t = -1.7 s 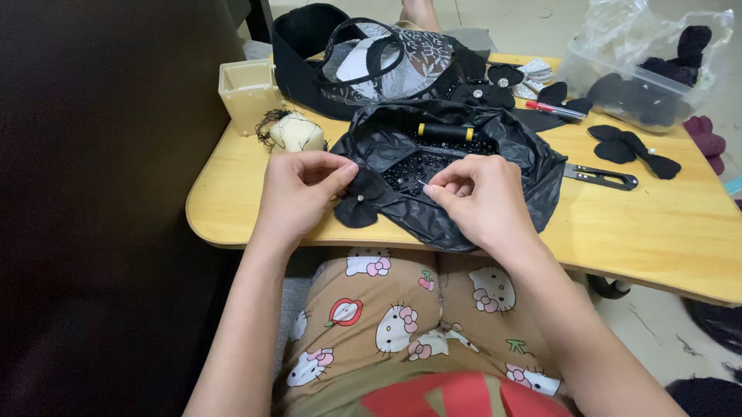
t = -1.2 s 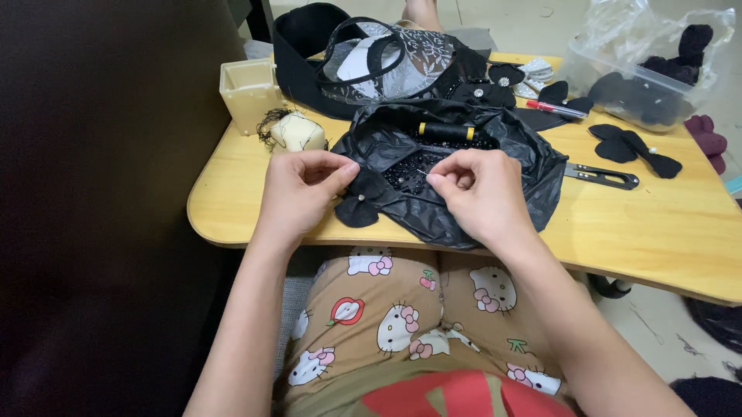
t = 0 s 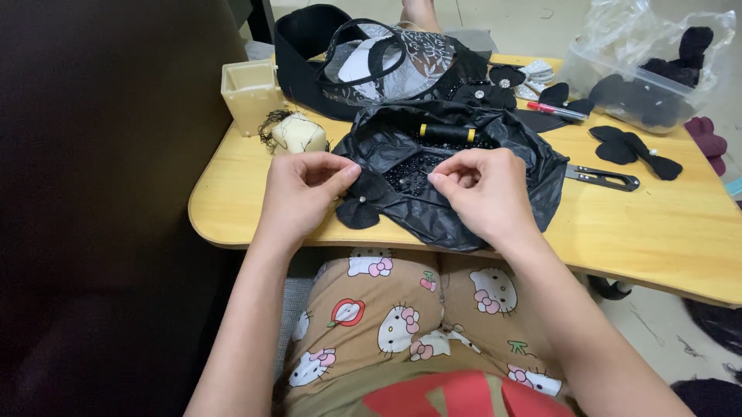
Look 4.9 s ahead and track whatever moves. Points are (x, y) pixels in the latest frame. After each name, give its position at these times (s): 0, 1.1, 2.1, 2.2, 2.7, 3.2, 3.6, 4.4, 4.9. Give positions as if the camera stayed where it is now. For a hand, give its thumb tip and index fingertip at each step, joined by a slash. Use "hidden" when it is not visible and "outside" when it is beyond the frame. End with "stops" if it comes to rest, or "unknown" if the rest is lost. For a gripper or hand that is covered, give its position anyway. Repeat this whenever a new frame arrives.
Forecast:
threaded sewing needle: (427, 175) (420, 176) (417, 170) (411, 176) (454, 155) (432, 170) (432, 172) (427, 177) (428, 179)
right hand: (440, 182)/(436, 174) (432, 179)/(426, 173) (426, 172)/(420, 170) (423, 182)/(418, 180) (463, 161)/(460, 160) (445, 174)/(439, 173) (445, 178)/(440, 174) (440, 181)/(435, 178) (441, 183)/(434, 180)

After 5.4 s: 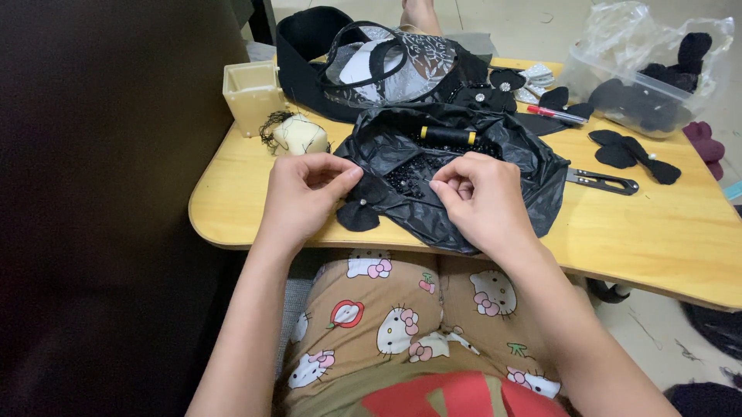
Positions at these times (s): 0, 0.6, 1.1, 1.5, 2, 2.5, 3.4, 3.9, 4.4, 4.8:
black fabric bow with rhinestone: (363, 203) (363, 202) (363, 201) (363, 202) (363, 202) (363, 202) (362, 200) (374, 179) (354, 208) (354, 208)
threaded sewing needle: (428, 182) (428, 180) (427, 192) (427, 192) (431, 193) (434, 194) (440, 169) (477, 146) (473, 150) (560, 129)
left hand: (358, 173)/(357, 168) (357, 173)/(358, 168) (359, 174)/(359, 169) (359, 173)/(359, 168) (358, 172)/(357, 167) (359, 174)/(358, 169) (360, 168)/(363, 161) (401, 144)/(414, 143) (475, 161)/(479, 165) (392, 147)/(403, 157)
right hand: (442, 186)/(435, 183) (443, 184)/(432, 180) (444, 195)/(435, 192) (437, 192)/(422, 182) (446, 197)/(438, 196) (451, 199)/(441, 200) (450, 174)/(448, 165) (480, 147)/(458, 145) (481, 150)/(469, 140) (558, 129)/(542, 132)

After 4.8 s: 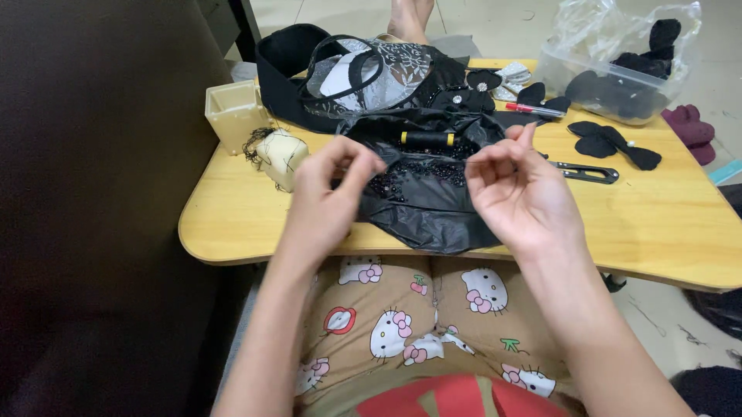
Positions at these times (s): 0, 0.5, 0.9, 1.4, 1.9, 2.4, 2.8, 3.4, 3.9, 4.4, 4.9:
black fabric bow with rhinestone: (335, 217) (335, 217) (354, 214) (379, 211) (406, 207) (424, 200) (428, 208) (438, 212) stops
threaded sewing needle: (532, 125) (544, 114) (512, 134) (473, 159) (434, 183) (427, 179) (429, 176) (436, 177) stops
left hand: (369, 156)/(381, 165) (329, 157)/(337, 170) (316, 161)/(316, 180) (397, 185)/(398, 199) (428, 208)/(439, 195) (409, 185)/(418, 172) (414, 191)/(421, 180) (428, 186)/(431, 174) stops
right hand: (529, 126)/(515, 130) (545, 119)/(533, 123) (558, 106)/(548, 123) (407, 185)/(397, 168) (442, 179)/(433, 181) (436, 182)/(432, 174) (438, 182)/(428, 169) (444, 185)/(441, 175) (444, 180)/(443, 171) stops

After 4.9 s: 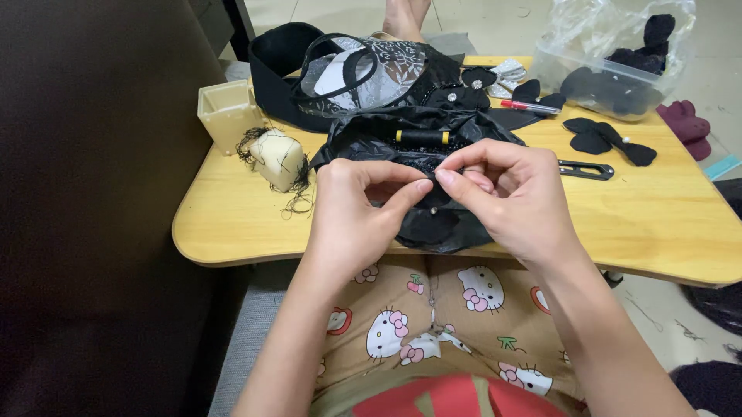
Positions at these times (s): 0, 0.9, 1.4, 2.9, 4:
black fabric bow with rhinestone: (432, 211) (322, 192) (320, 193) (390, 183) (383, 188)
threaded sewing needle: (435, 173) (505, 133) hidden (396, 167) (386, 158)
left hand: (424, 183)/(429, 174) (307, 165)/(304, 163) (305, 166)/(302, 166) (378, 159)/(383, 162) (372, 153)/(377, 157)
right hand: (441, 176)/(441, 166) (514, 134)/(511, 137) (561, 105)/(550, 114) (409, 180)/(403, 191) (393, 173)/(384, 175)

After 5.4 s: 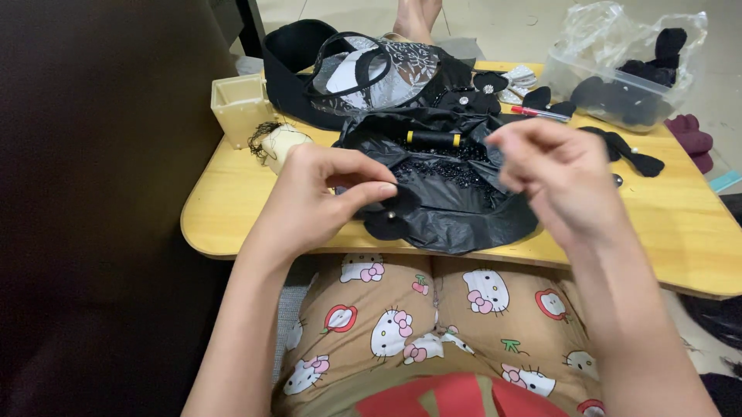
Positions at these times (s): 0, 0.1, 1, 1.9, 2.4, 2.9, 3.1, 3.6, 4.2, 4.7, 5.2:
black fabric bow with rhinestone: (391, 214) (400, 219) (429, 178) (422, 190) (424, 193) (427, 195) (427, 195) (423, 187) (297, 169) (338, 181) (404, 197)
threaded sewing needle: (486, 141) (444, 165) (454, 158) (462, 162) (460, 168) (460, 172) (457, 173) (440, 176) hidden hidden (482, 146)
left hand: (394, 187)/(395, 186) (407, 192)/(407, 192) (445, 161)/(443, 164) (444, 170)/(436, 179) (448, 171)/(442, 180) (451, 176)/(443, 183) (453, 177)/(452, 185) (449, 174)/(447, 184) (318, 158)/(320, 169) (340, 157)/(358, 154) (423, 175)/(429, 184)
right hand: (502, 142)/(492, 142) (462, 167)/(451, 162) (459, 166)/(460, 173) (469, 159)/(469, 163) (468, 159)/(468, 166) (467, 162)/(468, 167) (463, 164)/(464, 168) (448, 173)/(447, 169) (595, 115)/(578, 128) (556, 133)/(547, 138) (492, 146)/(483, 140)

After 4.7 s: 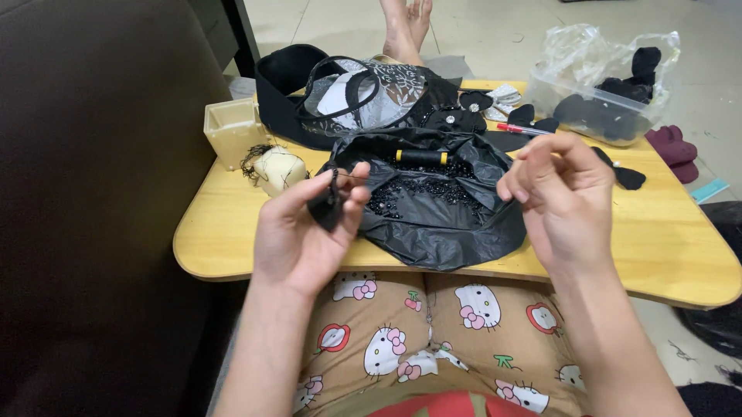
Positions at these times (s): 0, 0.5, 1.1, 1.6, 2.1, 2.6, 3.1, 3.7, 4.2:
black fabric bow with rhinestone: (328, 203) (392, 217) (403, 215) (404, 216) (406, 219) (415, 216) (421, 228) (364, 209) (402, 231)
threaded sewing needle: hidden (467, 165) (440, 188) (438, 194) (428, 207) (426, 188) (418, 203) hidden hidden
left hand: (329, 180)/(346, 176) (411, 195)/(417, 203) (423, 193)/(429, 201) (424, 194)/(430, 203) (425, 197)/(429, 204) (426, 186)/(422, 180) (415, 194)/(414, 194) (352, 178)/(350, 180) (408, 198)/(406, 201)
right hand: (535, 153)/(528, 158) (476, 165)/(467, 160) (455, 174)/(448, 180) (453, 177)/(447, 185) (441, 185)/(436, 182) (431, 189)/(437, 182) (425, 201)/(423, 203) (513, 164)/(520, 174) (464, 176)/(474, 151)

